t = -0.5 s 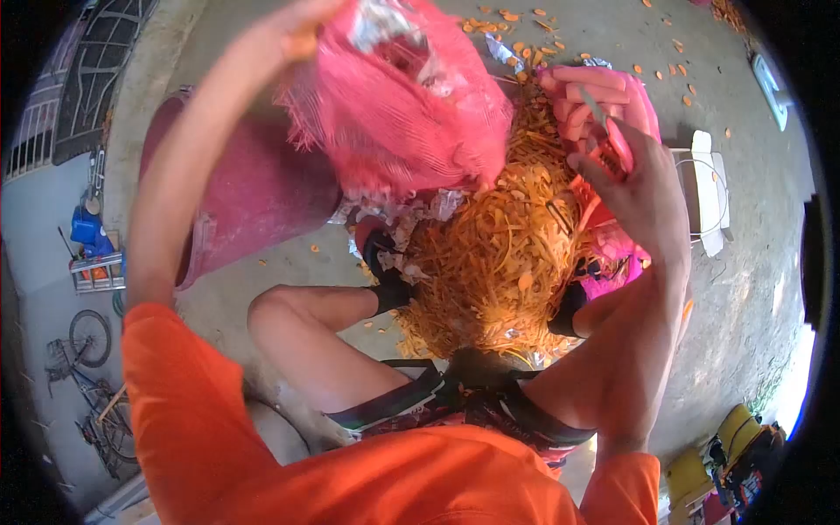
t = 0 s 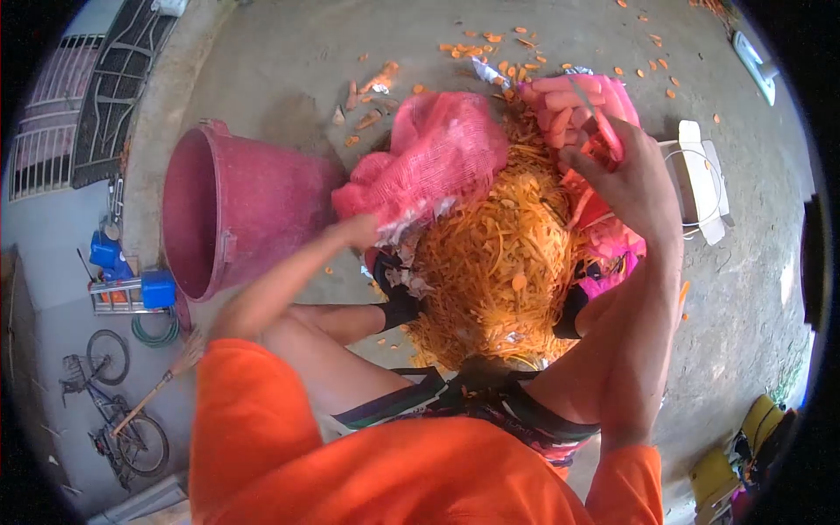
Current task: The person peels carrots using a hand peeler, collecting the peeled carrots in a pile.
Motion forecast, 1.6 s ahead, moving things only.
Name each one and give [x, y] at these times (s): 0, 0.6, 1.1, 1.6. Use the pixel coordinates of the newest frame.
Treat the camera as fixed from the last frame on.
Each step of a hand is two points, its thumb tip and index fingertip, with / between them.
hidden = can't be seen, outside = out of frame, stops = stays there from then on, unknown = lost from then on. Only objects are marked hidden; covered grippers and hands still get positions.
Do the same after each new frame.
pink mesh sack: [427, 157] [419, 153] [423, 176] [414, 156]
red-handled knife: [601, 123] [608, 130] [614, 126] [604, 106]
left hand: [389, 234]/[388, 211] [446, 127]/[432, 110] [432, 120]/[417, 106] [361, 79]/[361, 77]
right hand: [572, 156]/[588, 130] [577, 151]/[594, 129] [584, 145]/[595, 127] [572, 131]/[590, 114]

